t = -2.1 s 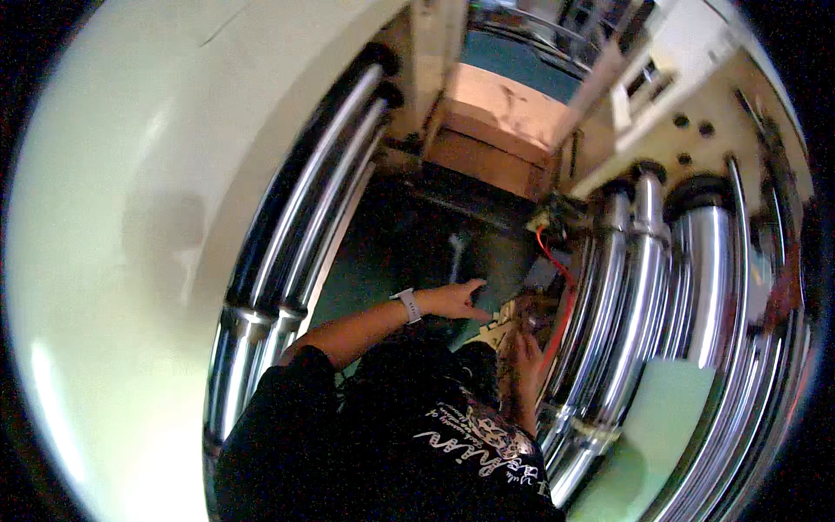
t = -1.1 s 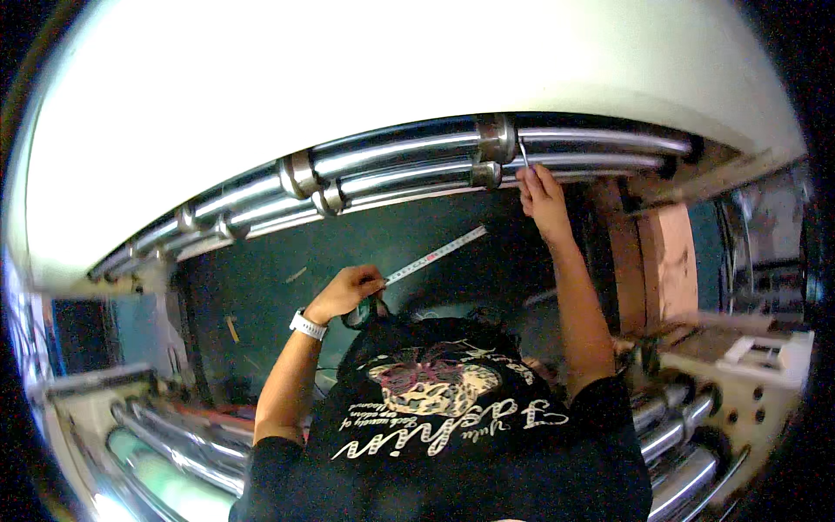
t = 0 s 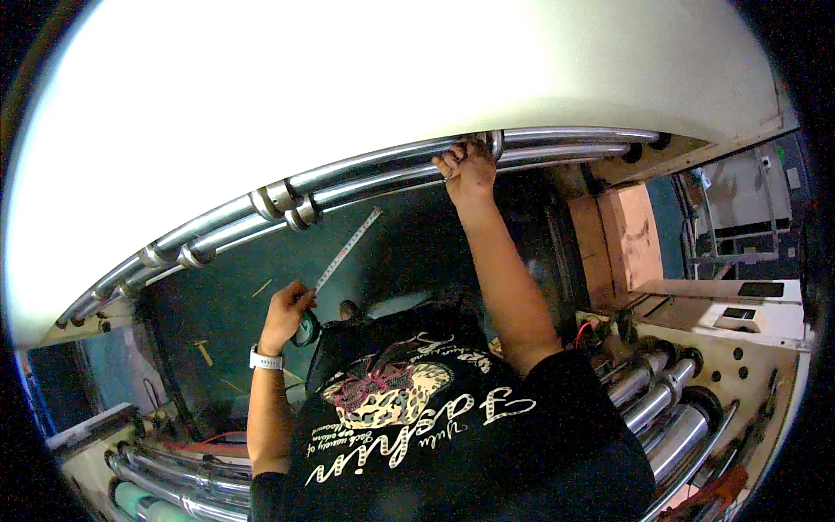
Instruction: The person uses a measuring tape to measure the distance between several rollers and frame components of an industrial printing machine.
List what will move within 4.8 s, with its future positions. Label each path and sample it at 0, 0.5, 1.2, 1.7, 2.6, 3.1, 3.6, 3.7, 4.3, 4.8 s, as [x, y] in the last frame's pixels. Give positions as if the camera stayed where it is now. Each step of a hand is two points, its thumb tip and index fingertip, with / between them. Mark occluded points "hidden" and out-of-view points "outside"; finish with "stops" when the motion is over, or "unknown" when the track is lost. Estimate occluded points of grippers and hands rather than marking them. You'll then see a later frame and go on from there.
green tape measure: [304, 328] [327, 347] [329, 339] [397, 221] [399, 199] [234, 243] [229, 240] [228, 241] [218, 250] [248, 229]
metal hex key: [467, 144] [486, 148] [525, 158] hidden hidden hidden hidden hidden [537, 155] [572, 154]
large steel shaft collar: [487, 145] [484, 146] [520, 140] [516, 133] [516, 133] [516, 133] [516, 133] [516, 133] [528, 131] [562, 132]
left hand: [312, 295]/[311, 299] [333, 317]/[331, 323] [337, 305]/[336, 306] [416, 187]/[411, 185] [420, 170]/[414, 164] [252, 211]/[252, 207] [249, 206]/[250, 200] [246, 206]/[248, 201] [231, 218]/[233, 216] [263, 197]/[264, 192]
right hand: [469, 137]/[467, 143] [487, 152]/[484, 162] [532, 172]/[537, 161] [538, 166]/[542, 155] [539, 144]/[539, 142] [542, 141]/[542, 132] [542, 145]/[529, 134] [539, 141]/[528, 135] [530, 148]/[514, 152] [551, 143]/[547, 151]

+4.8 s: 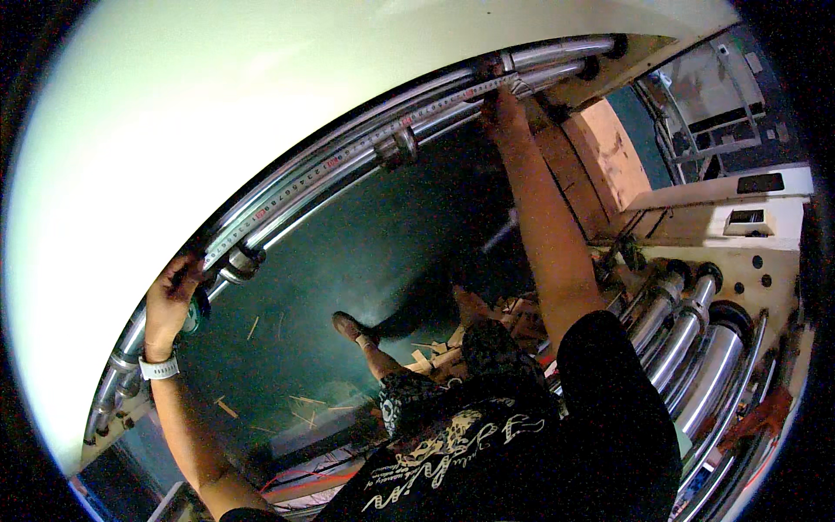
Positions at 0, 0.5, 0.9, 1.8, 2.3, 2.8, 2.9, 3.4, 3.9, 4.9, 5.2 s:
green tape measure: [194, 311] [195, 313] [176, 341] [175, 328] [170, 336] [172, 353] [170, 353] [170, 353] [165, 349] [173, 338] [170, 342]
metal hex key: [514, 86] [530, 57] hidden hidden hidden hidden [494, 87] [518, 50] hidden hidden hidden
large steel shaft collar: [493, 67] [485, 68] [501, 76] [459, 85] [459, 85] [473, 69] [476, 63] [481, 63] [520, 71] [488, 85] [446, 95]
left hand: [194, 272]/[195, 265] [194, 272]/[192, 260] [183, 302]/[181, 291] [174, 290]/[175, 280] [165, 298]/[165, 287] [165, 327]/[163, 318] [165, 320]/[163, 312] [164, 321]/[162, 312] [166, 310]/[168, 303] [172, 303]/[171, 296] [172, 306]/[172, 298]
right hand: [486, 82]/[484, 93] [511, 67]/[513, 67] [513, 65]/[512, 59] [519, 69]/[529, 53] [490, 73]/[479, 80] [485, 83]/[472, 87] [492, 83]/[487, 86] [507, 60]/[512, 57] [538, 58]/[540, 54] [526, 64]/[523, 62] [501, 78]/[494, 76]

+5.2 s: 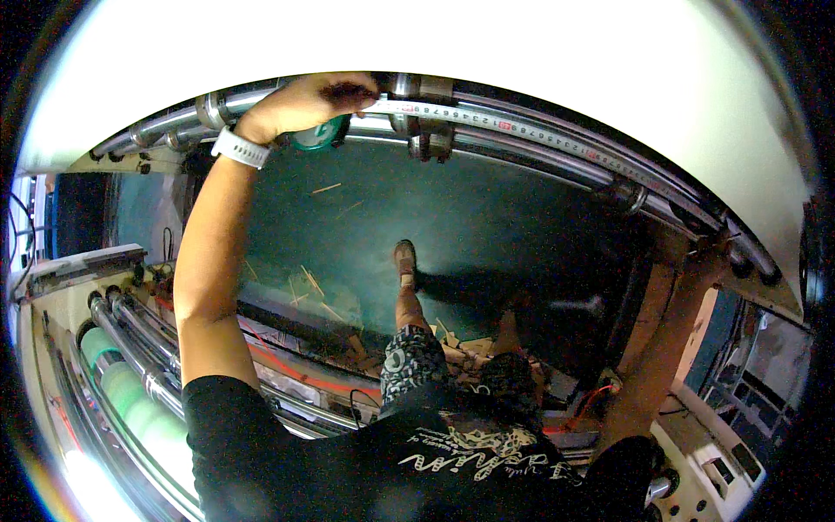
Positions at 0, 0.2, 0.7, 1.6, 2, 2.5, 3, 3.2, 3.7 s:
green tape measure: [320, 132] [325, 135] [338, 129] [328, 133] [328, 130] stops
large steel shaft collar: [722, 224] [707, 209] [698, 205] [686, 198] [685, 191] [692, 197] stops
left hand: [368, 104]/[371, 98] [382, 103]/[382, 100] [392, 104]/[395, 94] [381, 106]/[390, 101] [378, 103]/[394, 100] stops
right hand: [721, 229]/[716, 222] [711, 219]/[706, 211] [666, 214]/[704, 204] [690, 211]/[700, 201] [700, 210]/[691, 199] [698, 215]/[698, 205] [698, 213]/[692, 208] [700, 214]/[692, 209] [698, 216]/[702, 205]

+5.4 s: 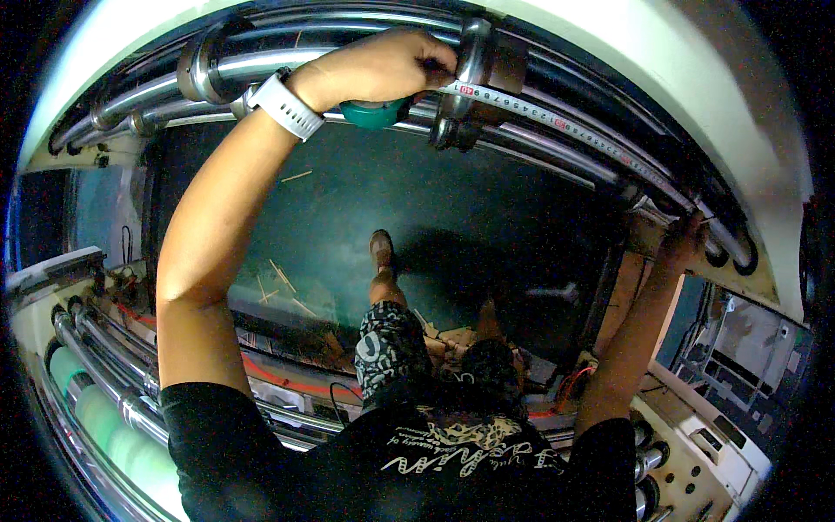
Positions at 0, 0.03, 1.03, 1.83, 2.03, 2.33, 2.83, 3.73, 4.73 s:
green tape measure: [376, 111] [376, 111] [349, 108] [355, 111] [355, 111] [357, 113] [364, 114] [372, 111] [330, 235]
metal hex key: [705, 219] [704, 220] hidden hidden hidden [632, 242] [660, 236] [705, 227] hidden
left hand: [453, 86]/[450, 84] [453, 86]/[449, 85] [426, 78]/[431, 69] [421, 76]/[420, 77] [420, 74]/[417, 77] [420, 76]/[417, 80] [433, 81]/[437, 75] [450, 85]/[447, 81] [351, 217]/[354, 212]
right hand: [695, 217]/[694, 217] [695, 217]/[694, 216] [693, 219]/[684, 205] [675, 210]/[658, 202] [676, 209]/[659, 202] [672, 217]/[662, 216] [698, 224]/[697, 212] [701, 217]/[697, 219] [687, 229]/[681, 228]

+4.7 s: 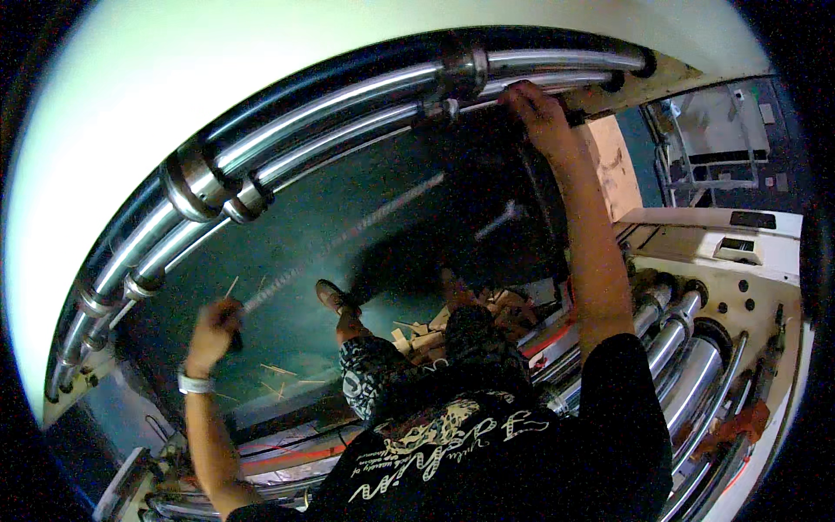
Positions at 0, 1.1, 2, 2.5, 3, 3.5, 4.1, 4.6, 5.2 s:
green tape measure: [232, 337] [321, 333] [304, 343] [313, 377] [304, 381] [281, 381] [250, 360] [260, 385] [245, 395]
metal hex key: hidden hidden [476, 96] [432, 153] [432, 142] [427, 145] [439, 138] [404, 136] [417, 161]
left hand: [236, 316]/[237, 310] [333, 306]/[330, 308] [311, 317]/[311, 316] [314, 350]/[313, 355] [308, 353]/[305, 354] [289, 349]/[286, 353] [266, 325]/[263, 324] [266, 349]/[264, 356] [248, 365]/[246, 366]
right hand: [511, 97]/[510, 100] [484, 96]/[501, 76] [486, 108]/[477, 124] [431, 158]/[427, 161] [430, 144]/[427, 147] [423, 150]/[420, 152] [435, 138]/[433, 138] [405, 138]/[397, 135] [417, 162]/[404, 159]

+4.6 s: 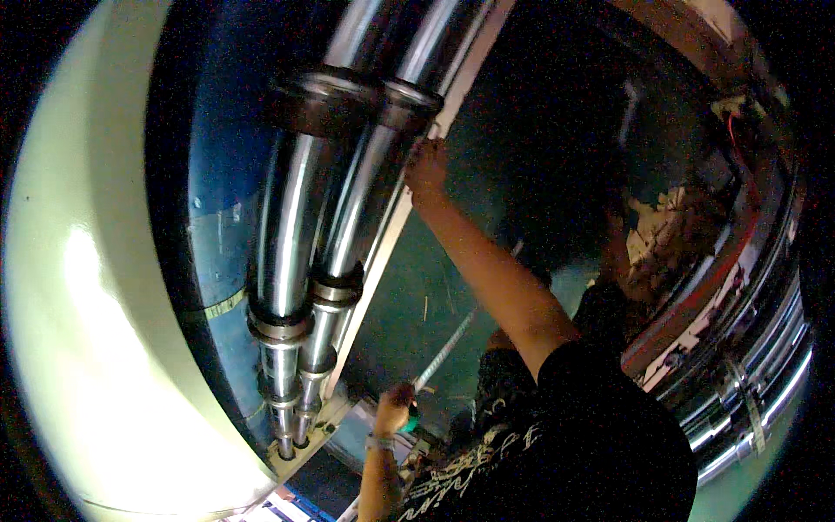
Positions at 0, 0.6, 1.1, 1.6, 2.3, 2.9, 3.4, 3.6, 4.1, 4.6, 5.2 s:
green tape measure: [410, 418] [409, 423] [388, 379] [397, 383] [424, 382] [425, 404] [345, 375] [342, 356] [348, 353] [344, 333] [330, 342]
metal hex key: [428, 134] [461, 146] [437, 124] [429, 127] [427, 141] [438, 155] [450, 59] [411, 61] [436, 52] [463, 45] [466, 152]
left hand: [410, 388]/[412, 392] [409, 399]/[409, 399] [394, 354]/[394, 354] [403, 363]/[405, 360] [433, 353]/[433, 355] [415, 378]/[417, 375] [334, 354]/[335, 352] [330, 338]/[332, 337] [331, 327]/[333, 327] [328, 312]/[326, 306] [316, 318]/[320, 311]
right hand: [430, 136]/[421, 139] [460, 148]/[449, 153] [428, 139]/[422, 141] [425, 129]/[417, 143] [425, 145]/[424, 141] [443, 157]/[439, 148] [427, 87]/[431, 86] [407, 86]/[414, 84] [431, 83]/[431, 67] [449, 57]/[448, 47] [436, 101]/[445, 106]

